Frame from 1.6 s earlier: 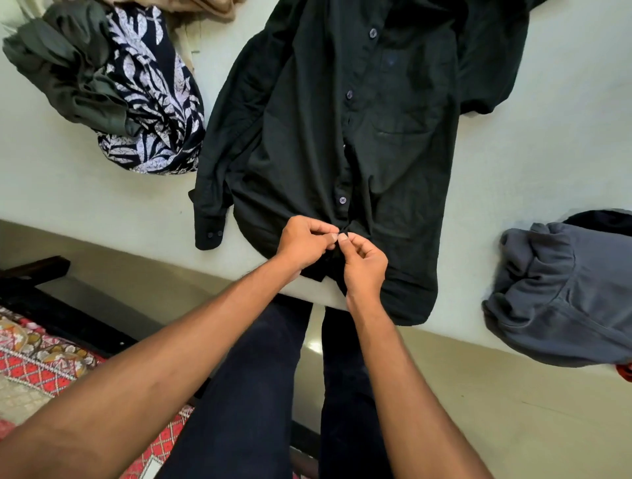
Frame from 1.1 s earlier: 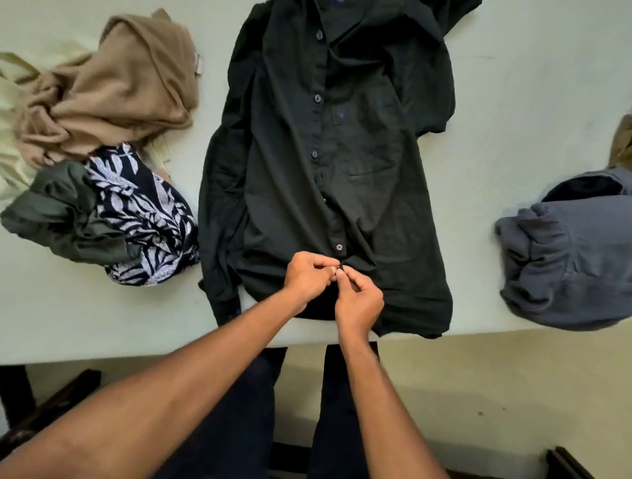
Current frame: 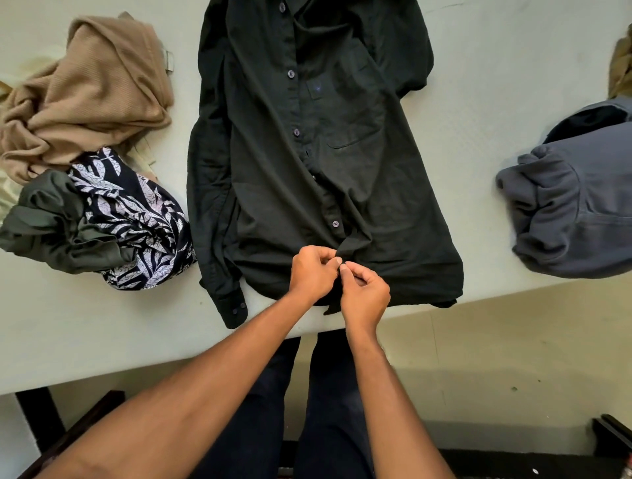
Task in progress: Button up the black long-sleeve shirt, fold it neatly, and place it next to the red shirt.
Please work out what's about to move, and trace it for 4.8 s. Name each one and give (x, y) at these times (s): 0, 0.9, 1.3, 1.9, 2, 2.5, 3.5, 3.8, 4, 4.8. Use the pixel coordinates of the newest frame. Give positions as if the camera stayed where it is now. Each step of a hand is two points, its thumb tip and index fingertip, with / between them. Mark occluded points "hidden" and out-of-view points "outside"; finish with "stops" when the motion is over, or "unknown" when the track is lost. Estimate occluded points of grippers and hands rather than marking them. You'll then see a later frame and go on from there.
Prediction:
left hand: (337, 258)/(341, 264) (333, 270)/(335, 279) (336, 272)/(334, 282) (325, 255)/(323, 257) (316, 241)/(315, 241) (329, 235)/(327, 245) (328, 234)/(330, 241) (328, 234)/(330, 237) (328, 233)/(329, 237) (334, 235)/(331, 234)
right hand: (344, 266)/(347, 261) (343, 280)/(340, 276) (345, 275)/(343, 271) (337, 259)/(340, 251) (333, 250)/(343, 241) (351, 243)/(351, 240) (341, 236)/(336, 235) (343, 237)/(337, 235) (339, 239)/(337, 235) (337, 239)/(334, 238)

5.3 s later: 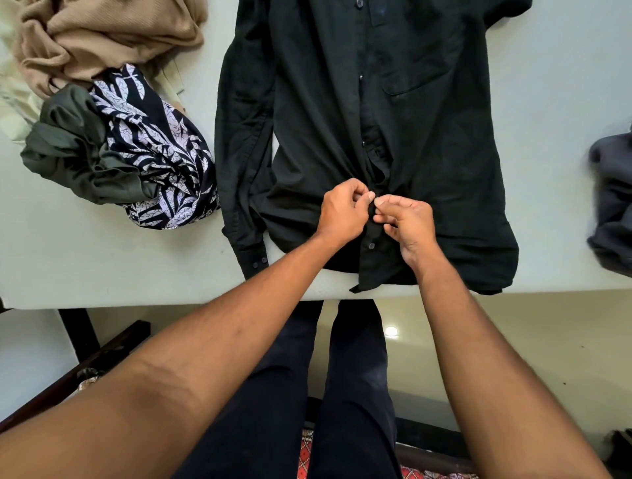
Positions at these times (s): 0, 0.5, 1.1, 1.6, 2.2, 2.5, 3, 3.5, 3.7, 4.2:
left hand: (368, 194)/(366, 200) (362, 208)/(353, 207) (355, 138)/(341, 161) (353, 134)/(352, 159) (357, 134)/(351, 161) (358, 134)/(350, 162) (362, 136)/(357, 159) (367, 137)/(357, 141) (355, 140)/(349, 136) (369, 135)/(362, 136)
right hand: (377, 204)/(375, 201) (391, 190)/(389, 186) (375, 164)/(382, 148) (390, 145)/(390, 142) (373, 143)/(377, 137) (381, 148)/(377, 135) (368, 145)/(372, 138) stops

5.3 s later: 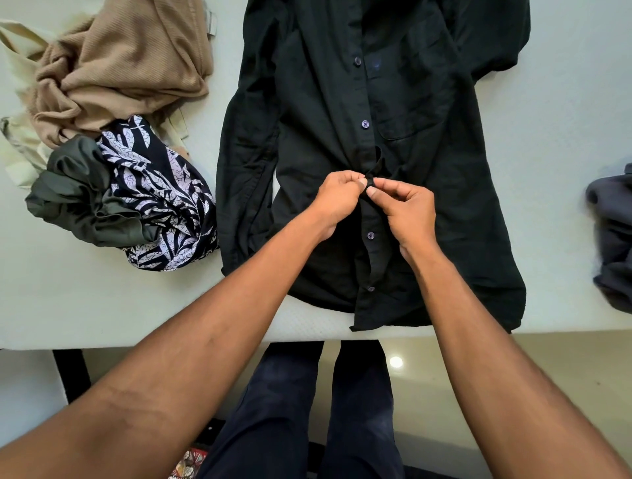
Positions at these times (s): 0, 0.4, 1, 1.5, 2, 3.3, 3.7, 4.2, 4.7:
left hand: (363, 181)/(371, 187) (365, 183)/(369, 186) (364, 185)/(366, 185) (363, 182)/(364, 186) (372, 189)/(371, 188) (365, 192)/(356, 188) (367, 194)/(358, 190) (372, 190)/(376, 185) (367, 193)/(372, 186)
right hand: (370, 191)/(375, 181) (371, 187)/(372, 186) (376, 191)/(369, 191) (377, 195)/(375, 186) (378, 189)/(375, 187) (366, 188)/(364, 191) (371, 188)/(369, 191) (384, 182)/(380, 190) (379, 196)/(376, 192)

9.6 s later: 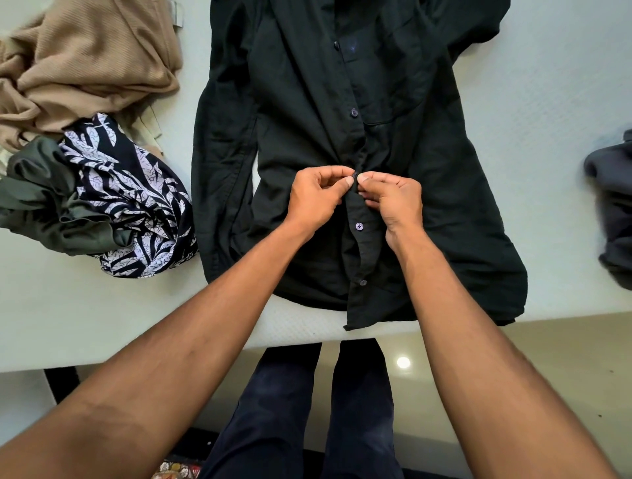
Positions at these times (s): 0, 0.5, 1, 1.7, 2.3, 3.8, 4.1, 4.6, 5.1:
black long-sleeve shirt: (360, 132) (359, 133) (356, 133) (345, 146) stops
left hand: (347, 180)/(350, 176) (349, 176)/(353, 179) (349, 179)/(350, 180) (322, 125)/(311, 118) (315, 125)/(309, 135) (326, 122)/(330, 131) stops
right hand: (359, 179)/(358, 178) (358, 178)/(358, 177) (357, 185)/(353, 186) (321, 148)/(336, 130) (363, 145)/(360, 128) (338, 127)/(340, 123) (338, 127)/(344, 123) (336, 136)/(330, 137) (336, 126)/(336, 125)

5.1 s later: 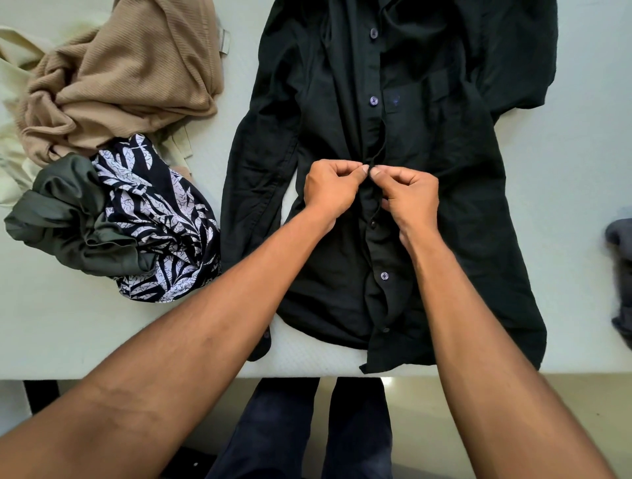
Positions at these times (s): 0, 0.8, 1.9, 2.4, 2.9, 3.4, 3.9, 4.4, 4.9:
left hand: (364, 166)/(367, 170) (360, 164)/(364, 173) (360, 107)/(348, 101) (355, 112)/(349, 117) (359, 108)/(355, 116) (362, 103)/(358, 114) (363, 103)/(360, 116) (364, 109)/(360, 127) (368, 109)/(361, 110)
right hand: (373, 169)/(372, 168) (372, 172)/(370, 172) (369, 132)/(363, 125) (381, 121)/(383, 117) (370, 112)/(374, 106) (372, 117)/(377, 104) (380, 113)/(373, 109) (378, 117)/(376, 104) (371, 120)/(374, 108)

